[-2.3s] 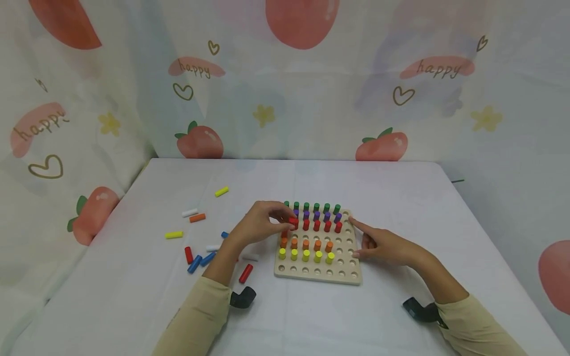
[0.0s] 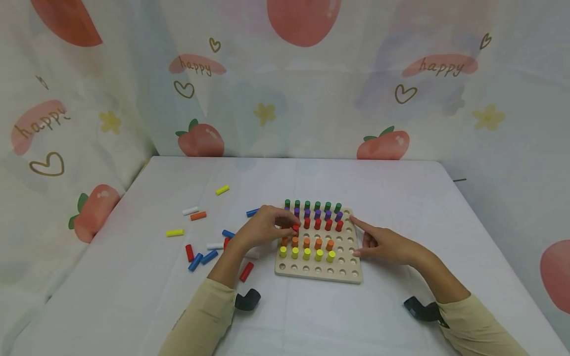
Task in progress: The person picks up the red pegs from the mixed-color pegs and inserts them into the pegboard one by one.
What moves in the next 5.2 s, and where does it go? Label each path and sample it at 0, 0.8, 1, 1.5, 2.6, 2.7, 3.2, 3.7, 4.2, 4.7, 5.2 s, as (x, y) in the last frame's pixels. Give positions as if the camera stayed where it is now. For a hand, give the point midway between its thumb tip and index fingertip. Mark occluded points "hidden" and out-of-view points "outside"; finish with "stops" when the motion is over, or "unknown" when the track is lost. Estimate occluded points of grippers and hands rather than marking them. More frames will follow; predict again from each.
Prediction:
left hand: (308, 229) (308, 228) (308, 228) (307, 228) (305, 228) (303, 227) (283, 232) (262, 240) (252, 245) (246, 246) (243, 248)

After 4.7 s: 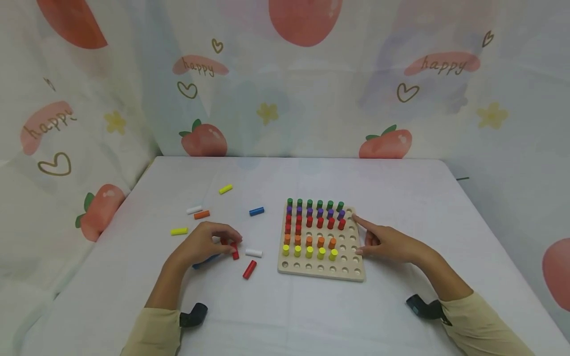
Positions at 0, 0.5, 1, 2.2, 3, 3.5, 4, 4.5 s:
red peg: (235, 254) (236, 251) (236, 251) (234, 245) (236, 248) (237, 247) (237, 234) (250, 223)
left hand: (249, 244) (246, 247) (245, 248) (246, 240) (248, 246) (248, 247) (249, 235) (263, 224)

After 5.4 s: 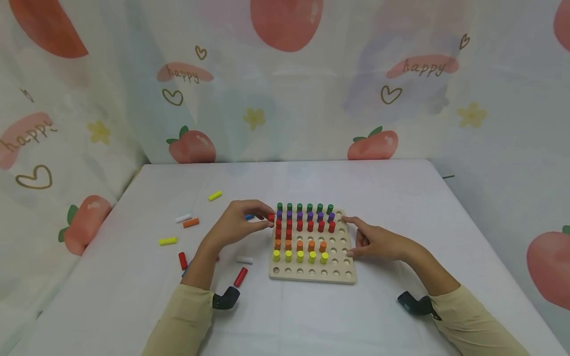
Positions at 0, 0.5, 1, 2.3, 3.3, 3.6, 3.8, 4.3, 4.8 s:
red peg: (271, 219) (285, 222) (296, 225) (300, 230) stops
left hand: (284, 219) (296, 222) (307, 224) (312, 232) (312, 233) (311, 233) (312, 233) (311, 233) (307, 231)

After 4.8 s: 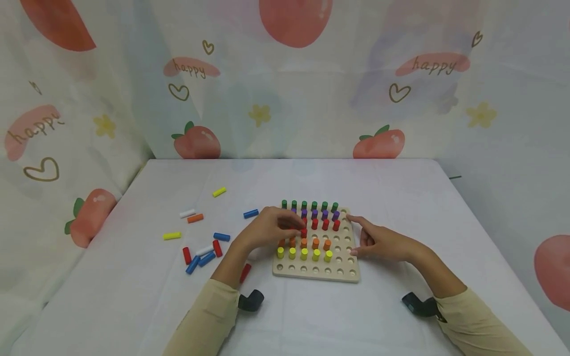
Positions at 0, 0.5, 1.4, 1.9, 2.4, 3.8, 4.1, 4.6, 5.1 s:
red peg: (245, 272) (245, 272) (245, 272) (243, 273) (237, 266) (229, 256) (228, 252) stops
left hand: (311, 229) (288, 230) (263, 255) (259, 268) (255, 262) (236, 254) stops

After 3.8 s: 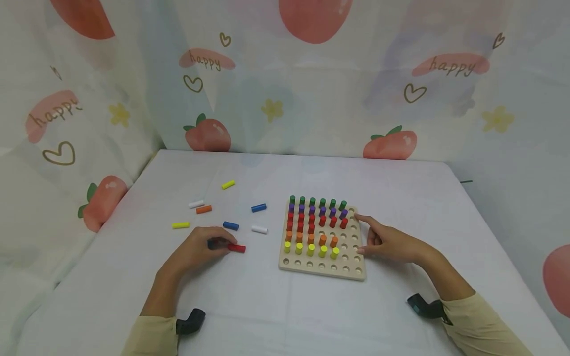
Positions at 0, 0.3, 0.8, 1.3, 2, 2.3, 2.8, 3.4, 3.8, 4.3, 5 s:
red peg: (237, 248) (237, 244) (234, 245) (235, 244) (243, 238) (255, 229) (275, 224) (297, 219) (305, 218) (316, 220) (323, 223)
left hand: (243, 247) (243, 242) (244, 241) (246, 244) (256, 238) (268, 231) (287, 225) (307, 221) (317, 220) (328, 222) (335, 224)

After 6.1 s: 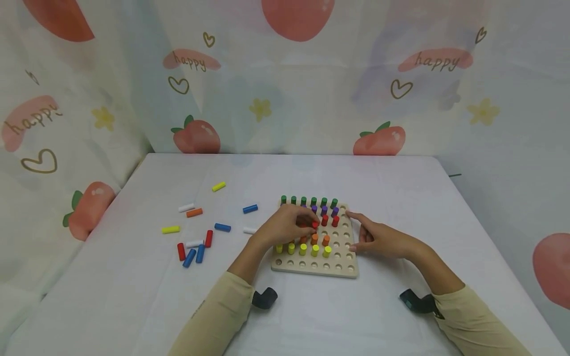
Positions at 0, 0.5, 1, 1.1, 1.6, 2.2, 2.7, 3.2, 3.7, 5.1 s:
left hand: (327, 228) (327, 228) (327, 229) (327, 228) (319, 225) (281, 225) (253, 229) (237, 231) (225, 234) (217, 236)

